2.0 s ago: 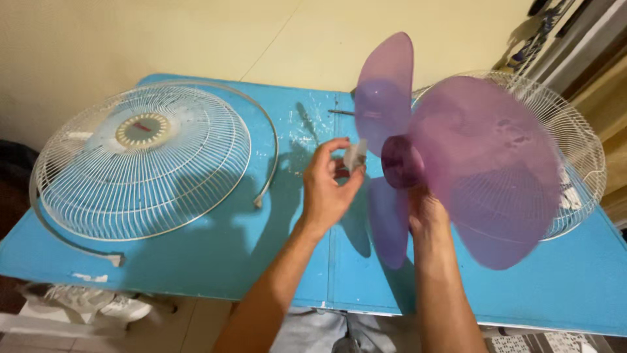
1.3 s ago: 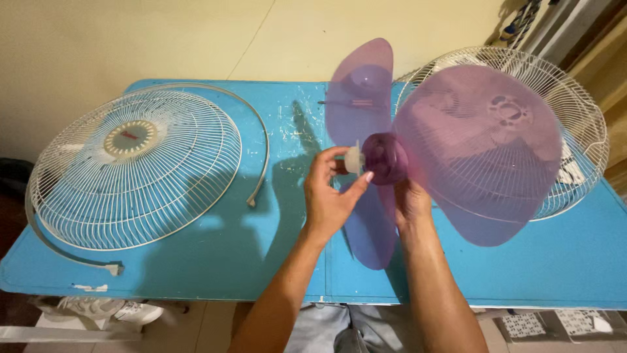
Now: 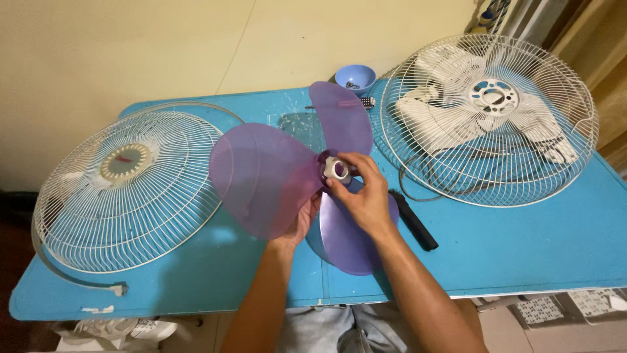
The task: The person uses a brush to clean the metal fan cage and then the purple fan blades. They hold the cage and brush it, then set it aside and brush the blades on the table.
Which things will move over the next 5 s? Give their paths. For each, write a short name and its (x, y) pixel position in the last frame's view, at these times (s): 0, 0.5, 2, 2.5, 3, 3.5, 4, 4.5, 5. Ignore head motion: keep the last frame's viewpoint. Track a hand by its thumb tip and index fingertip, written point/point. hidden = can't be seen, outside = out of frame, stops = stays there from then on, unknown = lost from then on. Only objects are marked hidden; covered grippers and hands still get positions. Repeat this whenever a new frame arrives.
purple three-blade fan propeller: (326, 172) (329, 174) (324, 184) (325, 194) stops
white plastic lock nut: (337, 170) (342, 171) (346, 172) (341, 166) (338, 169) (345, 182) (329, 188) (328, 186) (320, 186)
black cleaning brush: (414, 223) (414, 223) (414, 223) (414, 223) (414, 223) (414, 223) (414, 223) (413, 212) (355, 186)
left hand: (310, 180)/(311, 164) (317, 184)/(316, 175) (302, 191)/(300, 183) (286, 213)/(298, 206) (297, 220)/(311, 211) (320, 181)/(325, 167) (329, 190)/(331, 177) (320, 185)/(331, 173) (299, 178)/(326, 168)
right hand: (329, 182)/(340, 154) (337, 179)/(344, 160) (341, 180)/(353, 162) (347, 173)/(349, 156) (340, 179)/(347, 159) (342, 197)/(350, 173) (345, 198)/(349, 182) (408, 220)/(417, 202) (364, 198)/(361, 183)

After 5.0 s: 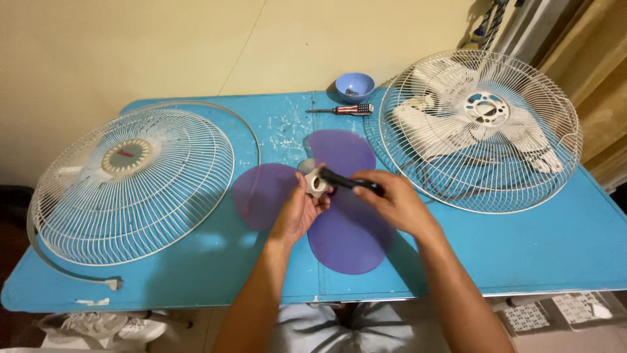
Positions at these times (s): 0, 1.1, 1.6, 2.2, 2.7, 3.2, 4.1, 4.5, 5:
black cleaning brush: (350, 183) (352, 182) (352, 192) (353, 190) (358, 187) (359, 186) (356, 187) (357, 186) (361, 191)
left hand: (297, 174)/(322, 166) (303, 176)/(318, 170) (304, 176)/(318, 168) (300, 178)/(308, 169) (304, 179)/(308, 169) (306, 180)/(316, 173) (312, 181)/(319, 174) (305, 177)/(320, 174) (303, 178)/(311, 172)
right hand: (358, 194)/(356, 180) (360, 195)/(362, 181) (359, 201)/(361, 189) (361, 200)/(362, 187) (365, 196)/(367, 184) (366, 196)/(369, 184) (361, 197)/(367, 185) (364, 194)/(370, 182) (366, 198)/(370, 188)

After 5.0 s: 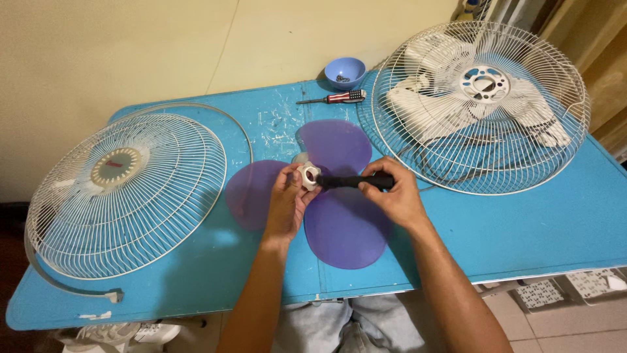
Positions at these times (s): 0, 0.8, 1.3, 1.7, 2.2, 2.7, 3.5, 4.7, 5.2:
white plastic lock nut: (310, 176) (313, 177) (317, 182) stops
black cleaning brush: (355, 181) (356, 178) (356, 185) (358, 184) (353, 180) (365, 179) stops
left hand: (295, 171)/(303, 164) (296, 172)/(308, 165) (308, 177)/(315, 169) (308, 178)/(314, 170) (303, 178)/(314, 170) (326, 190)/(323, 175) (322, 188)/(319, 174) (330, 189)/(321, 181) (327, 185)/(321, 174)
right hand: (361, 188)/(364, 177) (364, 183)/(368, 174) (360, 192)/(363, 182) (364, 186)/(369, 178) (364, 186)/(368, 178) (373, 185)/(381, 168) (371, 181)/(379, 169) (372, 180)/(380, 169) (376, 175)/(385, 169)

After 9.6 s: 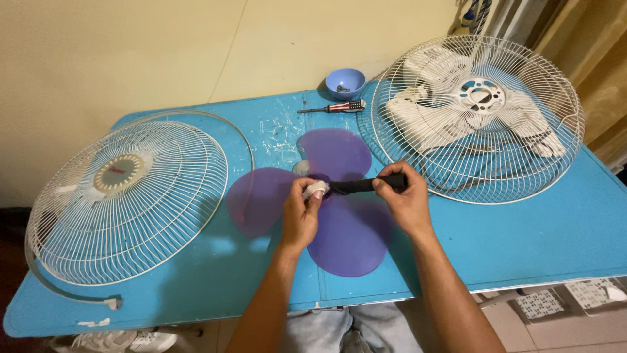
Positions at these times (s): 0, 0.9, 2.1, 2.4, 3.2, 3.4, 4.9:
left hand: (319, 190)/(316, 183) (322, 193)/(317, 183) (329, 198)/(322, 189) (324, 196)/(316, 177) (324, 198)/(315, 188) (323, 198)/(315, 189) (318, 195)/(311, 187)

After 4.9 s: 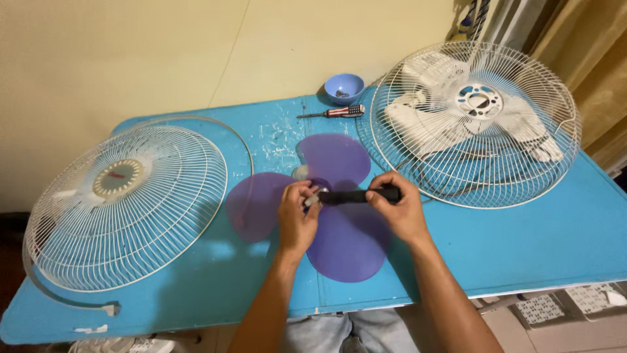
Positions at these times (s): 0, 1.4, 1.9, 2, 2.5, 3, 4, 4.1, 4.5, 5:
black cleaning brush: (359, 196) (366, 190) (365, 192) (364, 193) (364, 192) (367, 192) (362, 195) (361, 195) (353, 197) (341, 203)
left hand: (320, 200)/(312, 192) (322, 199)/(311, 195) (324, 199)/(318, 188) (323, 199)/(315, 189) (319, 197)/(313, 188) (320, 198)/(314, 189) (311, 190)/(308, 179) (309, 188)/(312, 175) (306, 189)/(320, 178) (294, 185)/(316, 179)
right hand: (367, 194)/(372, 189) (378, 186)/(383, 185) (376, 186)/(380, 186) (374, 186)/(380, 186) (375, 186)/(380, 185) (378, 184)/(383, 185) (371, 187)/(376, 187) (370, 187)/(374, 187) (361, 191)/(366, 189) (345, 214)/(351, 200)

